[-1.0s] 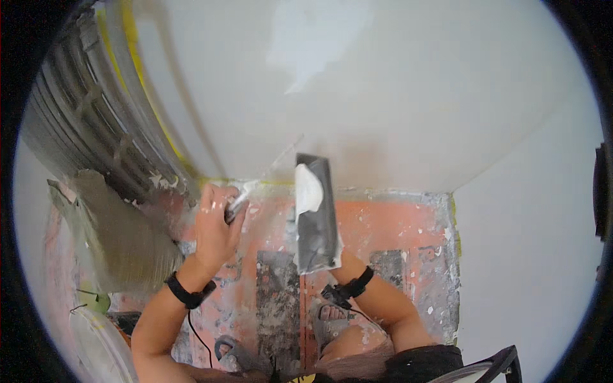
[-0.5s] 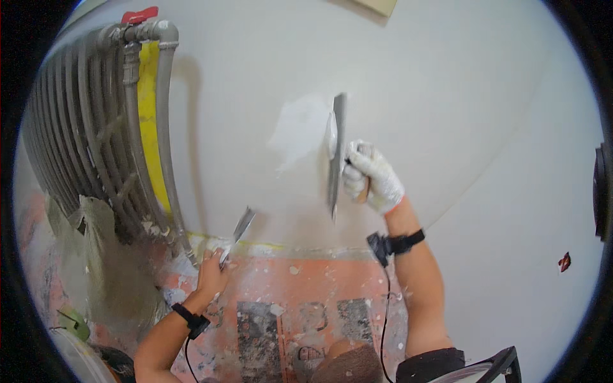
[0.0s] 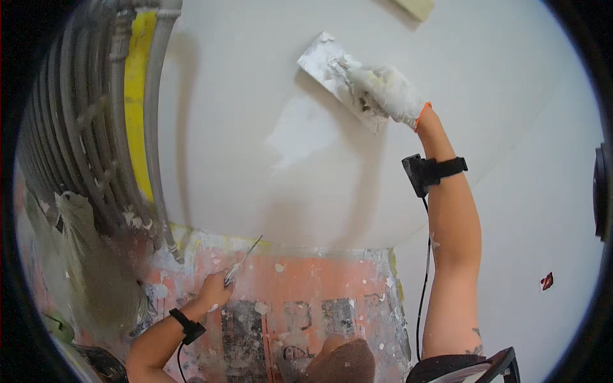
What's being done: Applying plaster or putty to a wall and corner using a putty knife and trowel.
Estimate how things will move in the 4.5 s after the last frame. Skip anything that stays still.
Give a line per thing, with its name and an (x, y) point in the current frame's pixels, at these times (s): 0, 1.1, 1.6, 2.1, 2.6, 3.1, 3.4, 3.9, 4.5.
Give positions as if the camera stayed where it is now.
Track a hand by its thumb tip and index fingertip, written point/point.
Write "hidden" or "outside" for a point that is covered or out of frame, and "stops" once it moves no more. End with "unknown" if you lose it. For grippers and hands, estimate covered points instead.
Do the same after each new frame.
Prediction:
rectangular plastering trowel: (341, 81) (259, 139) (305, 149) (327, 130) (347, 101) (288, 158) (285, 219) (378, 30) (340, 130)
metal putty knife: (242, 260) (254, 276) (261, 277) (254, 279) (260, 282) (257, 282) (260, 283) (268, 284) (251, 283)
left hand: (233, 284)/(229, 280) (240, 298)/(233, 296) (243, 301)/(236, 298) (238, 303)/(233, 301) (240, 306)/(235, 301) (240, 304)/(236, 299) (241, 306)/(237, 303) (251, 306)/(244, 302) (236, 308)/(232, 304)
right hand: (345, 78)/(351, 93) (254, 142)/(262, 133) (308, 153)/(312, 156) (328, 141)/(321, 131) (347, 112)/(354, 119) (288, 167)/(287, 148) (290, 217)/(290, 210) (406, 35)/(407, 31) (361, 140)/(365, 133)

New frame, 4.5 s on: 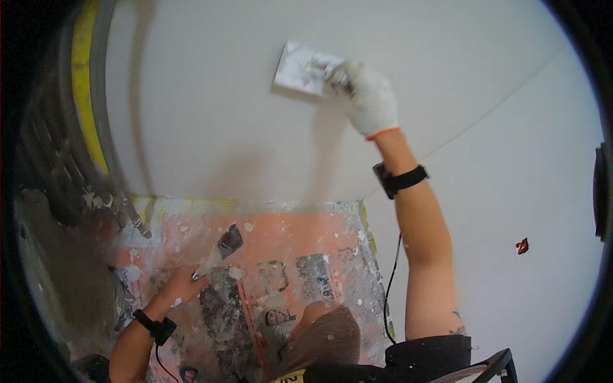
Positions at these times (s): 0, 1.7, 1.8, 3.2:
rectangular plastering trowel: (314, 73) (259, 238) (266, 235) (234, 135)
metal putty knife: (221, 250) (214, 236) (214, 234) (172, 286)
left hand: (210, 280)/(205, 275) (181, 242)/(192, 223) (176, 239)/(186, 221) (162, 308)/(157, 302)
right hand: (338, 84)/(342, 77) (263, 221)/(252, 226) (271, 217)/(259, 221) (213, 160)/(224, 150)

